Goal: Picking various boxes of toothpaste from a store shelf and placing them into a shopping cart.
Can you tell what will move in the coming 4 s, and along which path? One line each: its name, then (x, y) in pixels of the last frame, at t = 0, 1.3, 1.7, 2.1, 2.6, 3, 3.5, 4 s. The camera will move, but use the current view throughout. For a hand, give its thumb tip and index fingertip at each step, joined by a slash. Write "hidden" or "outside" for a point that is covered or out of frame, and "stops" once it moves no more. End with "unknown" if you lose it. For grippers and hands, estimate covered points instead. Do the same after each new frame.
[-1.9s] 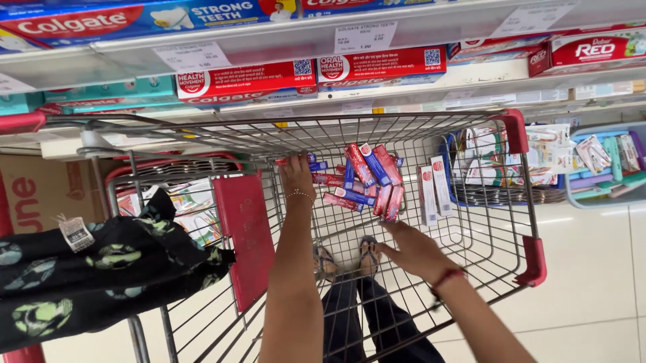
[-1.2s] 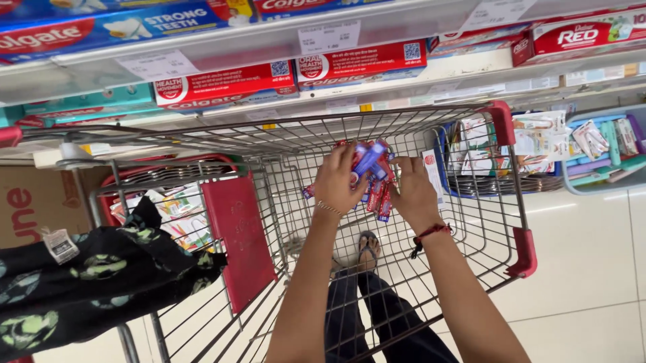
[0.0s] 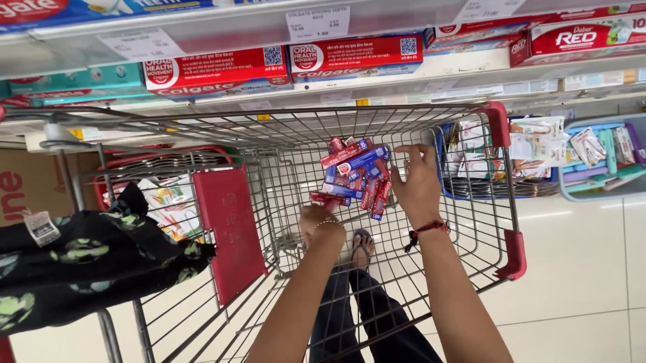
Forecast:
small blue and red toothpaste box: (325, 199) (279, 209) stops

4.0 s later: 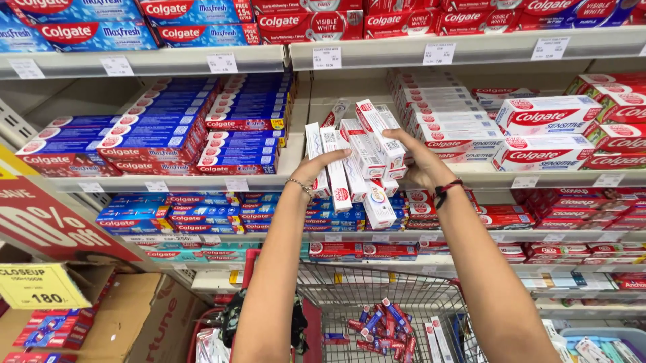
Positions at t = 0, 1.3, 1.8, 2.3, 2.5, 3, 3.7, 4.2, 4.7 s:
bunch of white Colgate Total boxes: (355, 159) (343, 322) (336, 328) (337, 347) (337, 350) (342, 343) stops
left hand: (349, 155)/(344, 150) (351, 351)/(344, 348) outside/(325, 350) outside/(370, 362) outside outside (349, 347)/(356, 329) (329, 163)/(319, 135) (324, 137)/(313, 127)
right hand: (387, 133)/(381, 139) (372, 346)/(369, 343) outside/(373, 346) outside (368, 358)/outside (340, 335)/(336, 336) (393, 297)/(392, 290) (356, 150)/(350, 145) (350, 147)/(363, 122)

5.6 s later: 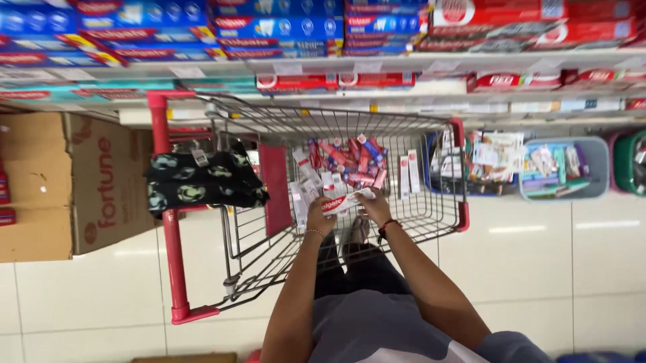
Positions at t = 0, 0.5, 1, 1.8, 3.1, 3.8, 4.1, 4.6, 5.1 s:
single white and red Colgate box: (346, 202) (318, 198) hidden hidden hidden hidden hidden hidden hidden
first pair of white Colgate Sensitive boxes: outside outside outside outside (406, 175) (400, 180) stops
left hand: (334, 215)/(328, 199) (320, 204)/(317, 201) (420, 128)/(444, 106) outside (395, 197)/(383, 189) (401, 188)/(402, 178) (425, 126)/(439, 95) outside outside
right hand: (358, 193)/(369, 187) (321, 209)/(318, 205) (523, 92)/(544, 78) outside (419, 181)/(425, 180) (426, 179)/(421, 173) (498, 90)/(499, 75) outside outside

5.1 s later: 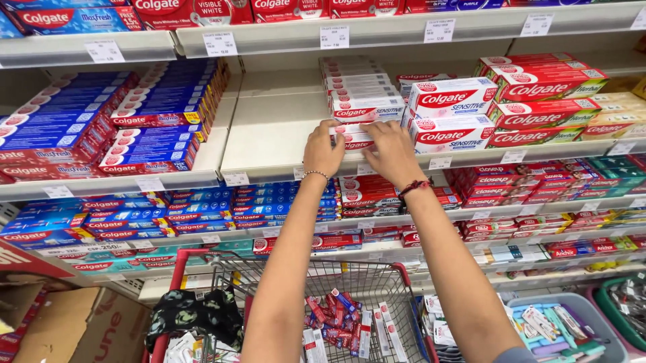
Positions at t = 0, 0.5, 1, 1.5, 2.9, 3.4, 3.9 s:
second pair of white Colgate Sensitive boxes: (358, 136) (351, 153) (351, 272) (375, 311) (384, 283) stops
third pair of white Colgate Sensitive boxes: (368, 111) (368, 111) (368, 111) (368, 111) (368, 111) (353, 107) (363, 110)
left hand: (341, 135)/(335, 123) (349, 173)/(338, 140) (343, 281)/(344, 280) (372, 333)/(361, 316) (339, 119)/(326, 103) (332, 115)/(314, 105) (332, 108)/(317, 107)
right hand: (366, 152)/(363, 127) (360, 169)/(362, 134) (360, 282)/(362, 273) (385, 329)/(394, 309) (360, 131)/(389, 108) (360, 130)/(393, 106) (367, 125)/(387, 99)

